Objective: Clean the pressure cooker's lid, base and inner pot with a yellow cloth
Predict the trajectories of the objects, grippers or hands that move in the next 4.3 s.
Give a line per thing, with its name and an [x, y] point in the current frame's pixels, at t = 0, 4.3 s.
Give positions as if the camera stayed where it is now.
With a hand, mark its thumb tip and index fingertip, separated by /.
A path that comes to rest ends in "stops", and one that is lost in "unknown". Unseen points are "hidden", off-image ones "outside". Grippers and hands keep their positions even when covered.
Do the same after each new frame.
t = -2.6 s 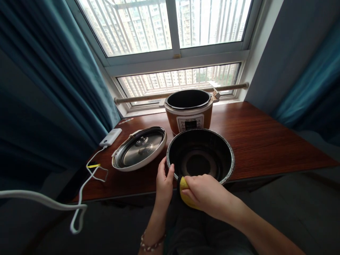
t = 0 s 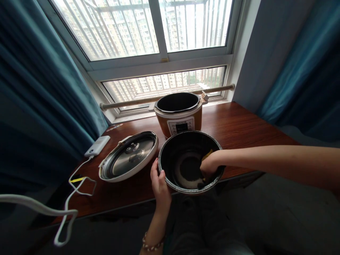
yellow cloth: [207, 161] [200, 171]
left hand: [161, 170]/[157, 159] [195, 179]/[201, 177]
right hand: [206, 179]/[207, 179] [222, 166]/[215, 161]

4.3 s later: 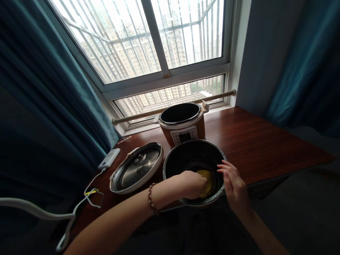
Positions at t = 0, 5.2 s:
yellow cloth: [205, 181] [191, 178]
left hand: [199, 190]/[206, 187] [182, 195]/[193, 199]
right hand: [226, 175]/[218, 170] [207, 187]/[208, 197]

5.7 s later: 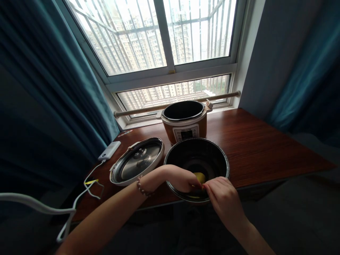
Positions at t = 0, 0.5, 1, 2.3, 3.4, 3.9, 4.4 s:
gold inner pot with black interior: [197, 167] [196, 166] [196, 170] [204, 173] [211, 168] [210, 165] [207, 164]
yellow cloth: [199, 178] [199, 196] [222, 176] [238, 164] [208, 142] [220, 144] [219, 149]
left hand: [193, 192]/[201, 199] [201, 205]/[200, 189] [205, 217]/[197, 185] [193, 190]/[195, 188] [191, 184]/[195, 183] [196, 199]/[201, 191] [200, 193]/[203, 183]
right hand: [208, 185]/[205, 193] [196, 209]/[194, 200] [234, 179]/[229, 178] [235, 177]/[230, 174] [206, 175]/[200, 159] [226, 151]/[224, 139] [224, 163]/[223, 147]

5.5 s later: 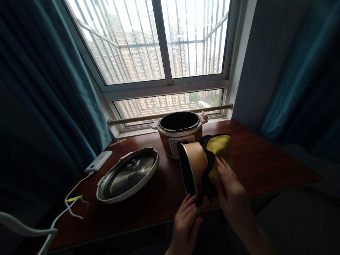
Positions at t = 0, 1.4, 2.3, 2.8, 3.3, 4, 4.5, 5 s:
gold inner pot with black interior: [203, 177] [205, 182] [212, 181] [214, 183] [214, 178] [213, 171] stops
yellow cloth: [215, 157] [213, 157] [195, 150] [228, 149] [215, 157] [207, 137] [201, 139] [211, 135]
left hand: [201, 219]/[206, 206] [208, 232]/[212, 216] [208, 230]/[213, 215] [212, 236]/[214, 220] unknown
right hand: [217, 179]/[212, 161] [218, 174]/[211, 159] [193, 163]/[186, 153] [233, 146]/[233, 151] [222, 177]/[210, 159] [218, 139]/[218, 140] [211, 140]/[213, 140] [223, 135]/[209, 135]

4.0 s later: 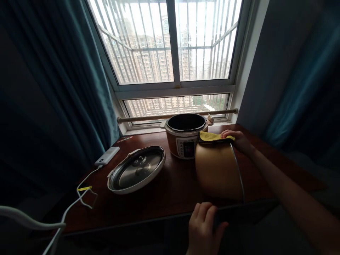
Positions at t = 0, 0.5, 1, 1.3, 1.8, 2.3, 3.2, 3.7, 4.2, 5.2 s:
gold inner pot with black interior: [219, 170] [217, 171] [220, 170] [219, 173] [227, 175] [221, 166] [220, 168] stops
yellow cloth: [215, 138] [208, 139] [219, 135] [209, 154] [225, 153] [228, 187] [221, 188] [225, 198] [224, 196] [222, 194]
left hand: [221, 220]/[216, 208] [205, 206]/[195, 189] [209, 197]/[200, 181] [206, 198]/[193, 179] [231, 157]/[222, 142] [241, 207]/[242, 189] [205, 181]/[195, 166] [227, 202]/[226, 188] [227, 201]/[225, 186] [224, 199]/[222, 186]
right hand: [225, 140]/[224, 141] [218, 140]/[220, 141] [230, 136]/[217, 135] [226, 172]/[207, 159] [234, 142]/[224, 141] [232, 140]/[222, 142] [243, 200]/[237, 193] [238, 194]/[230, 187] [241, 182]/[236, 184] [239, 188]/[235, 197]

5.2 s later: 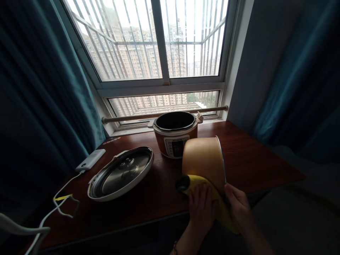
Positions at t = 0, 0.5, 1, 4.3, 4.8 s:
gold inner pot with black interior: [204, 166] [205, 169] [205, 166] hidden [196, 190]
yellow cloth: [208, 194] [194, 196] [199, 190] [184, 188] [196, 174]
left hand: [210, 199]/[208, 186] [193, 193]/[183, 180] [200, 189]/[193, 178] [179, 177]/[186, 172] [196, 165]/[197, 154]
right hand: [224, 187]/[221, 197] [223, 168]/[215, 174] [224, 187]/[217, 188] unknown

